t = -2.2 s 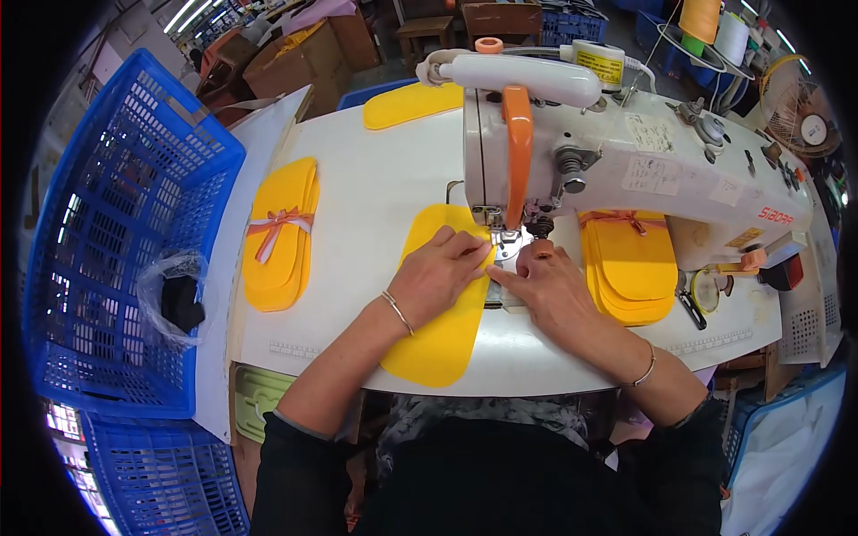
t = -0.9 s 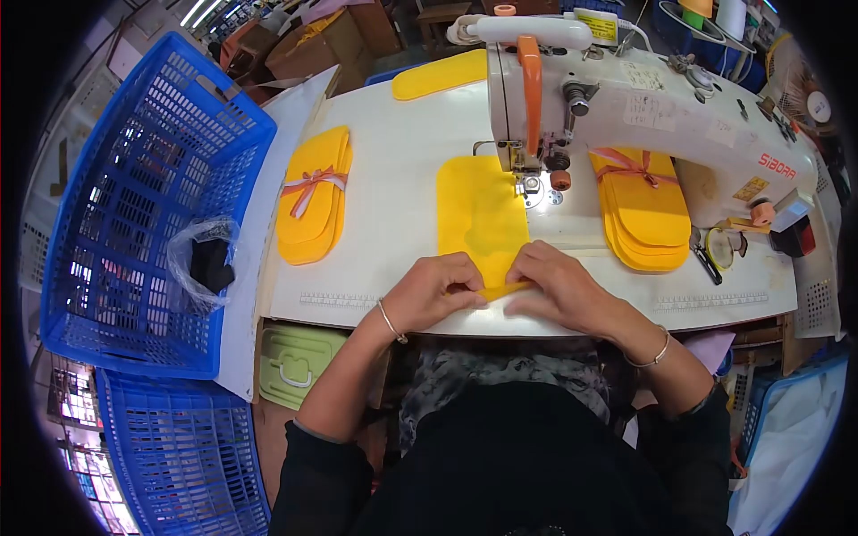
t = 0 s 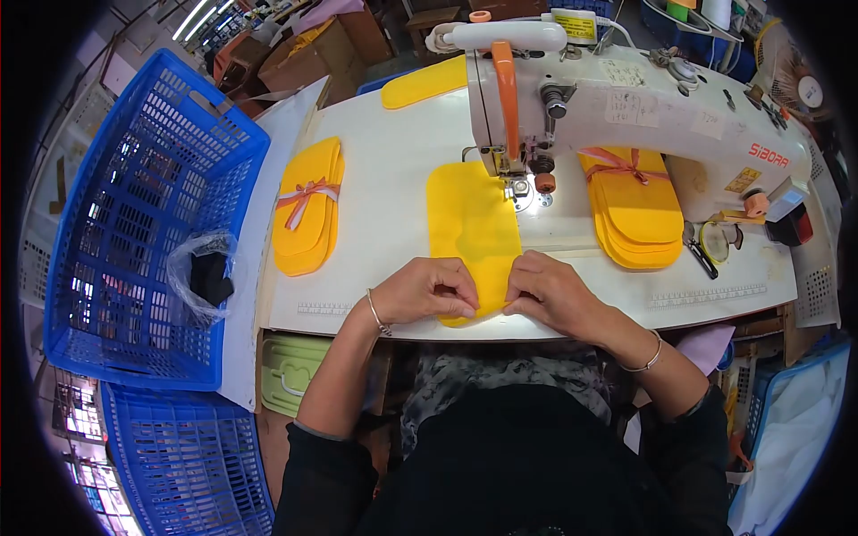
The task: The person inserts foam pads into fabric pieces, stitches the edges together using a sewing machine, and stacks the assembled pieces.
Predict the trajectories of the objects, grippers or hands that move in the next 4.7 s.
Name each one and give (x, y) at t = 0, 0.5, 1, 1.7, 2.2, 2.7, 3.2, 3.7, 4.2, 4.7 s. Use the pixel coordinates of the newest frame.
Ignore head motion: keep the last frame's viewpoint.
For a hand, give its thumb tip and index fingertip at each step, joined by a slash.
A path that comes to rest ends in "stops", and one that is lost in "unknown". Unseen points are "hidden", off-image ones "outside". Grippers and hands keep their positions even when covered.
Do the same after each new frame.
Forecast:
yellow two-layer fabric piece: (475, 241) (468, 246) (495, 250) hidden hidden hidden (479, 245) (457, 231) (473, 243) (473, 242)
white foam pad: hidden hidden hidden hidden hidden hidden (610, 343) (496, 274) hidden hidden
left hand: (466, 318)/(469, 308) (442, 285)/(446, 285) (481, 314)/(488, 309) unknown
right hand: (509, 310)/(513, 298) (756, 298)/(766, 285) unknown

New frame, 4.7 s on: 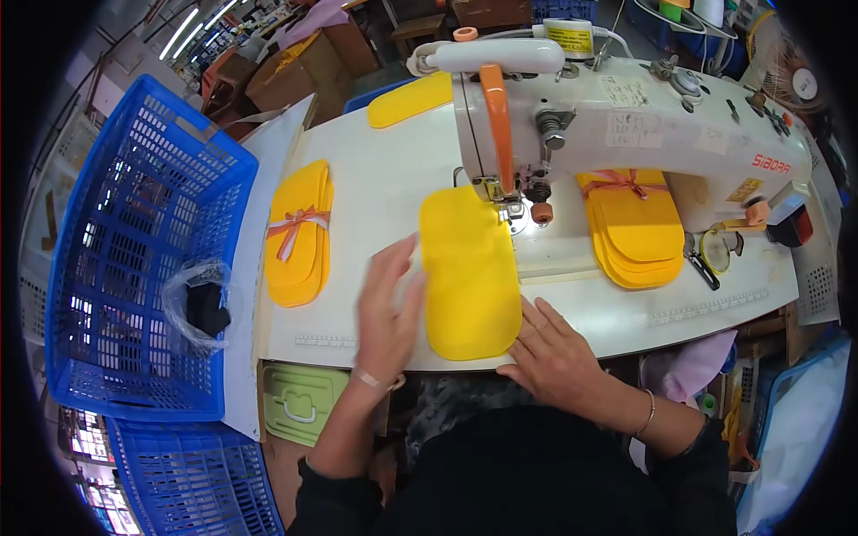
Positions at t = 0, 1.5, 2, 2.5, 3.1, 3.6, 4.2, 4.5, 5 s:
yellow two-layer fabric piece: (469, 273) (453, 197) (452, 196) (445, 183) (421, 198) (422, 216) (421, 217) (418, 217) (412, 236)
left hand: (422, 285)/(407, 235) (480, 256)/(486, 224) (466, 259)/(490, 246) (468, 247)/(491, 228) (475, 244)/(493, 221) (478, 255)/(495, 237) (466, 258)/(494, 242) (473, 249)/(497, 232) (478, 250)/(497, 229)
right hand: (504, 370)/(506, 330) (535, 265)/(505, 251) (538, 264)/(503, 249) (539, 249)/(501, 229) (539, 248)/(504, 228) (546, 251)/(506, 234) (543, 255)/(507, 238) stops

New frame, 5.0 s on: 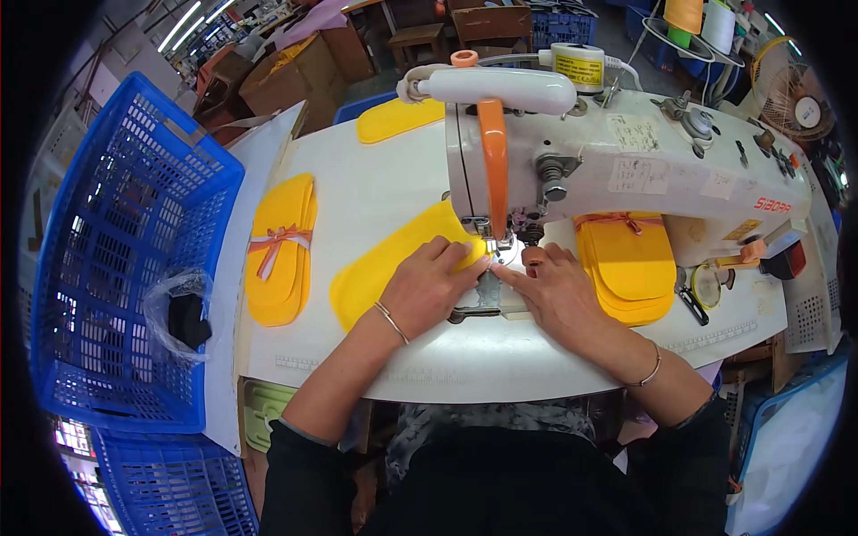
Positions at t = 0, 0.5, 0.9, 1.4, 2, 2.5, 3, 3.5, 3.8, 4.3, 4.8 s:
yellow two-layer fabric piece: (395, 265) (437, 303) (409, 277) (397, 92) hidden hidden hidden hidden hidden hidden hidden
left hand: (464, 283)/(484, 262) (481, 301)/(474, 259) (465, 284)/(462, 253) (424, 143)/(428, 124) (420, 296)/(438, 275) (570, 340)/(604, 322) (605, 377)/(631, 310) unknown
right hand: (526, 287)/(495, 267) (525, 290)/(497, 267) (649, 299)/(646, 283) (695, 295)/(705, 278) (662, 308)/(671, 291) (634, 287)/(644, 283) (637, 274)/(650, 277) (641, 271)/(649, 276) (641, 264)/(646, 270) (643, 263)/(645, 265) (651, 276)/(658, 277)

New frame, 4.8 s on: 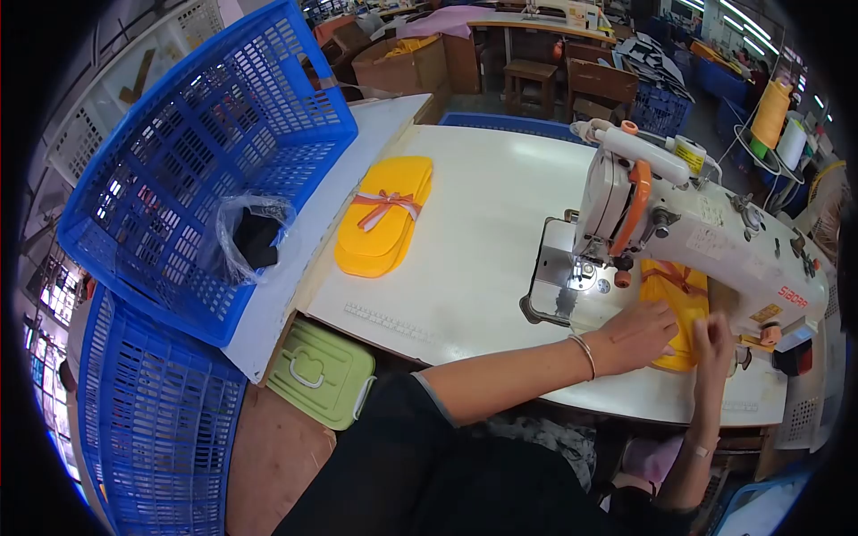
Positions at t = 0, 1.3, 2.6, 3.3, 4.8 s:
single yellow fabric piece: (674, 306) (551, 337) (496, 327) (503, 315) (503, 316)
left hand: (660, 354)/(667, 332) (357, 421)/(364, 392) (361, 417)/(358, 390) (368, 240)/(377, 227) (381, 182)/(383, 174)
right hand: (691, 330)/(696, 332) (524, 396)/(529, 397) (484, 401)/(495, 372) (503, 380)/(508, 344) (507, 379)/(509, 343)

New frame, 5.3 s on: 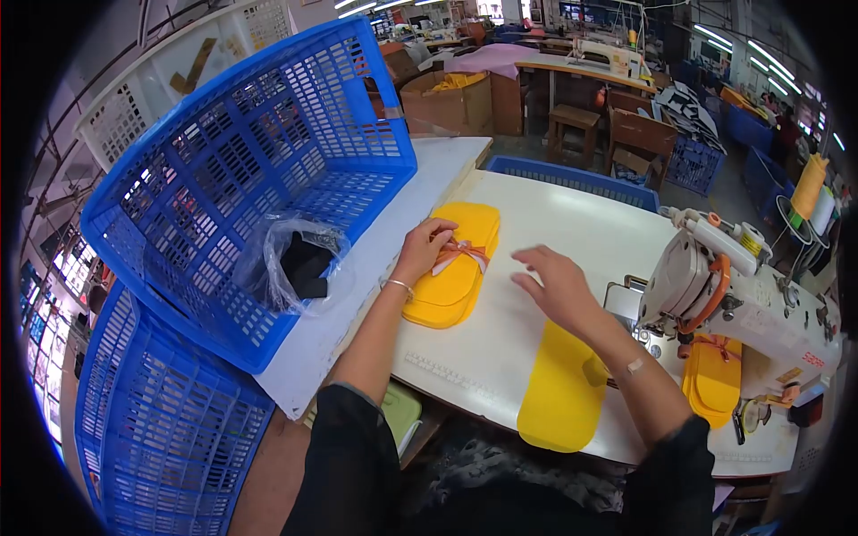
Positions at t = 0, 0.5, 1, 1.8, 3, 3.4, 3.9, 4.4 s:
tied bundle of yellow fabric pieces: (450, 264) (453, 264) (465, 271) (465, 268) (465, 269) (461, 266) (466, 270) (468, 271)
orange and white ribbon: (459, 249) (465, 244) (476, 242) (474, 241) (483, 251) (486, 245) (478, 236) (473, 246)
left hand: (447, 235)/(453, 227) (454, 241)/(460, 234) (478, 240)/(478, 249) (470, 222)/(472, 233) (431, 212)/(441, 220) (468, 204)/(472, 218) (480, 207)/(484, 221) (472, 197)/(471, 201)
right hand: (514, 279)/(517, 259) (503, 223)/(505, 233) (480, 198)/(476, 199) (478, 230)/(482, 236) (503, 245)/(507, 267) (501, 212)/(498, 225) (485, 241)/(480, 243) (476, 244)/(476, 256)

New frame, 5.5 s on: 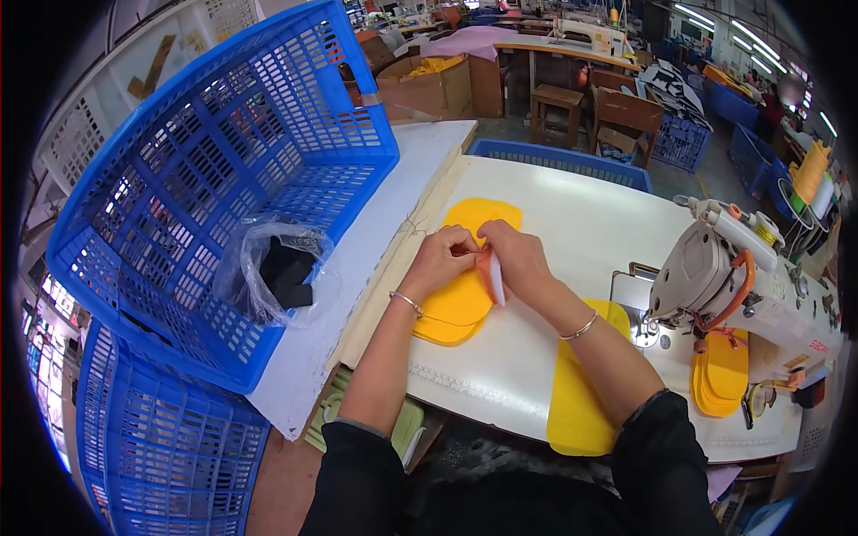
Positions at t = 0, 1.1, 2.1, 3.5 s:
tied bundle of yellow fabric pieces: (465, 272) (467, 271) (524, 276) (482, 270)
left hand: (472, 257)/(469, 254) (464, 250)/(460, 245) (519, 308)/(526, 299) (478, 305)/(481, 279)
right hand: (487, 248)/(488, 240) (498, 220)/(496, 215) (707, 418)/(711, 420) unknown

